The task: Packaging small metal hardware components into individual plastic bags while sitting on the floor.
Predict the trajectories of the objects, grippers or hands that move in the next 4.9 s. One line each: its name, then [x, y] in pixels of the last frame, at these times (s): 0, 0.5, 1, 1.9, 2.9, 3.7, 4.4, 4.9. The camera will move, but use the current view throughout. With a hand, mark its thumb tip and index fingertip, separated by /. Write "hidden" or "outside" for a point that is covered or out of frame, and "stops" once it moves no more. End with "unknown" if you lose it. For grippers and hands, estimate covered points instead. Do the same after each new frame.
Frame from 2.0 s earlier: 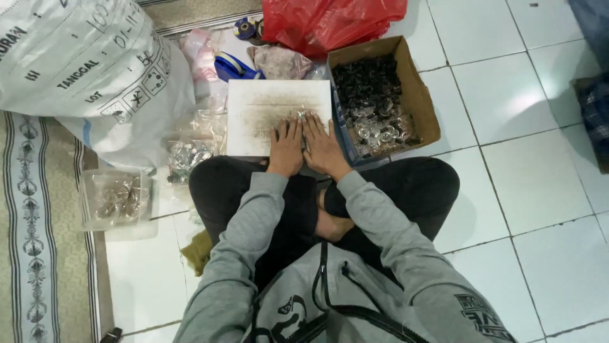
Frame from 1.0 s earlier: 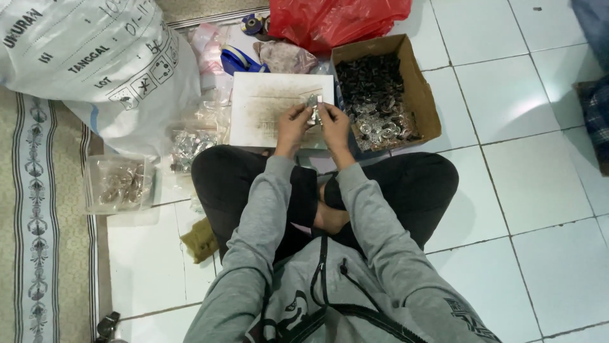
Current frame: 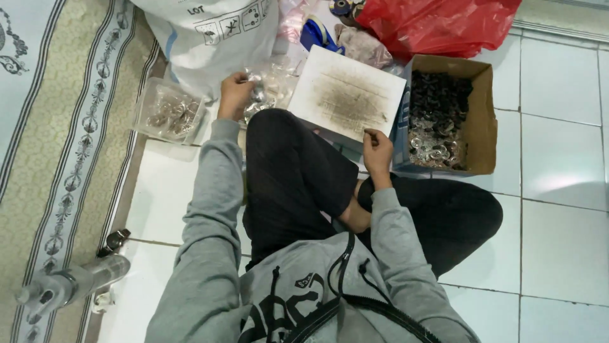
small clear bag filled with metal parts: [254, 88] [259, 99] stops
left hand: [252, 82]/[249, 77] [255, 101]/[249, 98] [252, 99]/[248, 95] [244, 101]/[238, 93] [309, 136]/[290, 136] [398, 157]/[395, 157] [423, 126]/[430, 122] [418, 125]/[424, 122]
right hand: [368, 134]/[365, 130] [365, 134]/[364, 129] [361, 135]/[359, 131] [268, 100]/[271, 92] [342, 180]/[347, 184] [454, 161]/[462, 163] [429, 156]/[444, 139] [430, 164]/[440, 149]

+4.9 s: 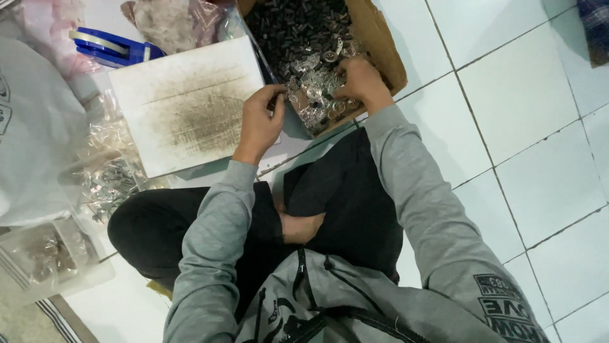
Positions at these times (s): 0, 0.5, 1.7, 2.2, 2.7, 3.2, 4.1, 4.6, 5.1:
copper-toned round metal piece: hidden hidden [343, 77] [311, 56] [311, 56] [302, 45] [293, 55] [250, 53] [210, 71]
silver round metal pieces: hidden hidden hidden hidden hidden hidden hidden [274, 48] [232, 67]
left hand: [282, 99]/[287, 89] [283, 99]/[288, 91] [341, 79]/[343, 77] [307, 63]/[311, 53] [306, 59]/[308, 59] [296, 46]/[294, 38] [287, 54]/[284, 48] [244, 54]/[236, 48] [218, 72]/[208, 68]
right hand: [340, 98]/[341, 73] [360, 76]/[356, 67] [345, 69]/[350, 67] [341, 79]/[336, 62] [334, 67]/[336, 64] [329, 85]/[323, 73] [318, 83]/[312, 75] [276, 49]/[277, 47] [236, 67]/[239, 58]

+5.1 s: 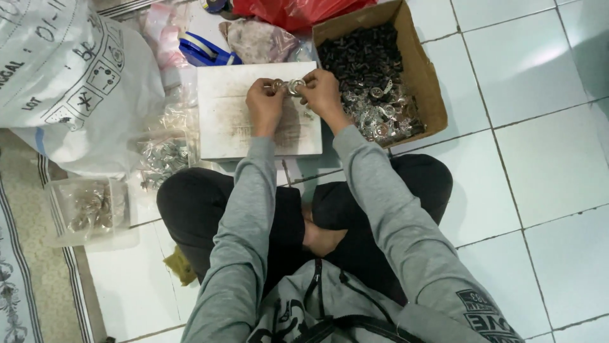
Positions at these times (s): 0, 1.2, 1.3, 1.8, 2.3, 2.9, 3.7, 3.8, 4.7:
bunch of round metal pieces: hidden hidden hidden [369, 106] [368, 99] [367, 91] [351, 92] [349, 94] [335, 100]
left hand: [283, 89]/[276, 84] [367, 99]/[369, 93] [376, 100]/[369, 92] [372, 101]/[370, 102] [372, 103]/[371, 100] [370, 99]/[370, 91] [352, 92]/[351, 84] [350, 94]/[350, 87] [323, 99]/[326, 93]
right hand: [299, 88]/[304, 81] [395, 105]/[400, 106] [395, 100]/[401, 108] [389, 94]/[393, 105] [399, 111]/[402, 105] [399, 97]/[399, 89] [391, 127]/[392, 125] [386, 131]/[392, 126] [340, 102]/[341, 102]

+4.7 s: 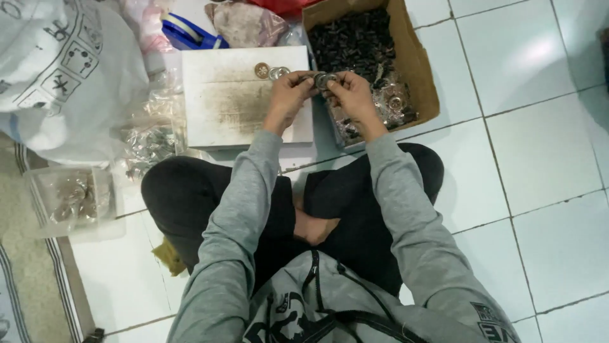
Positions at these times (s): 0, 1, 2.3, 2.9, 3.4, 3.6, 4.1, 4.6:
bunch of round metal pieces: [324, 81] [287, 90] [282, 90] stops
bunch of round metal pieces: hidden hidden [364, 75] [360, 59] [369, 62] [384, 66] [303, 85] [290, 96]
left hand: [312, 79]/[315, 74] [294, 87]/[295, 77] [360, 76]/[362, 78] [358, 59]/[357, 60] [364, 65]/[365, 62] [382, 69]/[379, 65] [296, 85]/[289, 75] [281, 95]/[274, 91]
right hand: [329, 83]/[330, 82] [393, 96]/[399, 91] [398, 83]/[401, 79] [389, 90]/[395, 87] [404, 71]/[403, 66] [395, 75]/[396, 71] [371, 78]/[369, 73] [292, 97]/[292, 89]

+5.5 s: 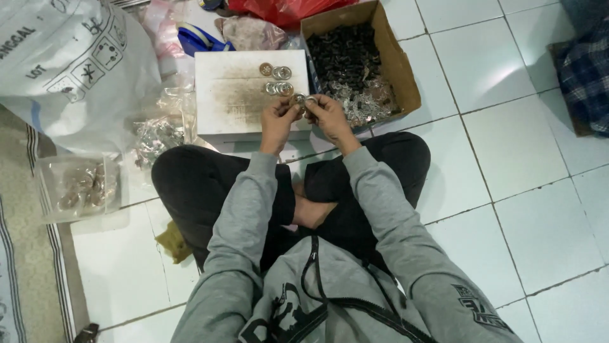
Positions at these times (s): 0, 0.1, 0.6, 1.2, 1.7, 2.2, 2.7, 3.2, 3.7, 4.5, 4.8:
bunch of round metal pieces: [304, 100] [301, 99] [290, 94] [287, 96] [288, 101] [287, 101] [294, 106] stops
empty small clear plastic bag: hidden hidden hidden hidden hidden hidden hidden hidden hidden [202, 77] [203, 52]
left hand: [299, 105]/[296, 99] [297, 105]/[291, 99] [281, 95]/[278, 95] [279, 100]/[276, 98] [276, 97]/[266, 95] [276, 101]/[266, 103] [192, 103]/[189, 99] [178, 85]/[182, 84] [188, 94]/[187, 94] [200, 82]/[199, 75] [203, 87]/[199, 75]
right hand: [305, 102]/[306, 102] [302, 101]/[305, 101] [293, 93]/[296, 94] [292, 95]/[297, 96] [295, 98]/[304, 86] [287, 109]/[290, 93] [291, 109]/[291, 94] [293, 109]/[293, 94] [294, 112]/[295, 100] [206, 71]/[201, 67] [207, 35]/[205, 35]

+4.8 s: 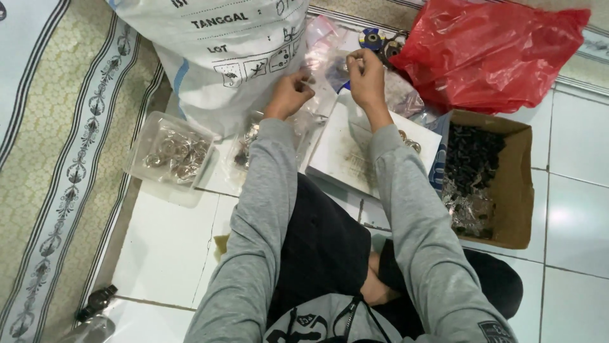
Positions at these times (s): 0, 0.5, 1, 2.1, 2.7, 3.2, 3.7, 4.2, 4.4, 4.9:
empty small clear plastic bag: [337, 72] [390, 62] [370, 134] [384, 160] [378, 177] [368, 164] [357, 154] [368, 155] [377, 157] [371, 137]
left hand: [310, 96]/[313, 84] [318, 86]/[319, 86] [378, 130]/[365, 126] [377, 183]/[369, 171] [367, 179]/[368, 180] [368, 172]/[363, 165] [345, 167]/[342, 152] [357, 148]/[361, 147] [364, 160]/[372, 152] [360, 129]/[360, 127]
right hand: [351, 61]/[348, 60] [413, 64]/[410, 63] [366, 151]/[374, 139] [382, 178]/[379, 173] [382, 197]/[383, 192] [378, 177]/[377, 167] [373, 167]/[376, 158] [373, 166]/[375, 157] [389, 158]/[388, 152] [396, 131]/[390, 137]

